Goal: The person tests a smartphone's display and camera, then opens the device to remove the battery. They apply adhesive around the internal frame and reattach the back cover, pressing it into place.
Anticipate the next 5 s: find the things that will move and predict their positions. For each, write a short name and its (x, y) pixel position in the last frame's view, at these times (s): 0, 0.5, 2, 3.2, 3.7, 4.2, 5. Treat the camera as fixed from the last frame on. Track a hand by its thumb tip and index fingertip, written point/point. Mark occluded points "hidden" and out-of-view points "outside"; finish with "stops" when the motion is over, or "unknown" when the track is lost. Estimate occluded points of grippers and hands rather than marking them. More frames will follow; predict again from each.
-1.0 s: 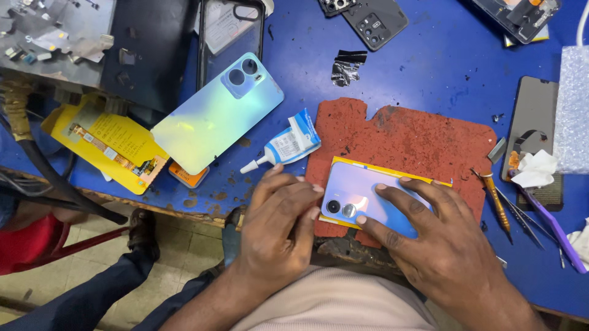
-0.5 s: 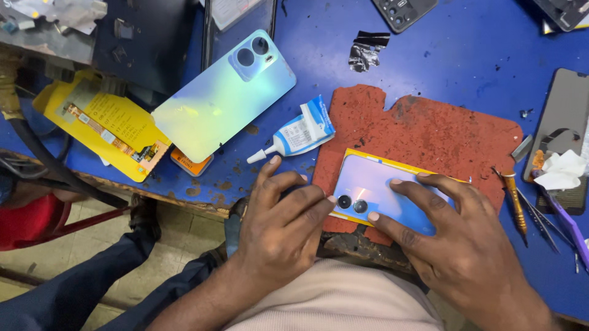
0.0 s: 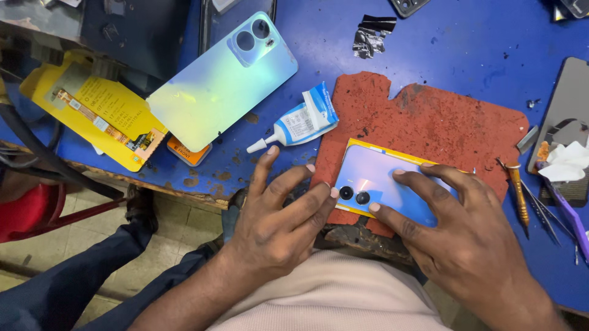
blue-purple phone back cover with camera lenses: (398, 188) (398, 189) (401, 192) (412, 193) (414, 196) (417, 197) (409, 195)
left hand: (321, 216)/(332, 195) (325, 218)/(333, 201) (329, 200)/(360, 166) (382, 217)/(413, 156) (422, 234)/(459, 165) (424, 232)/(458, 163) (427, 233)/(460, 159)
right hand: (403, 237)/(380, 210) (402, 237)/(380, 208) (403, 237)/(382, 214) (442, 240)/(435, 218) (446, 242)/(438, 224) (485, 243)/(492, 233) (449, 255)/(458, 233)

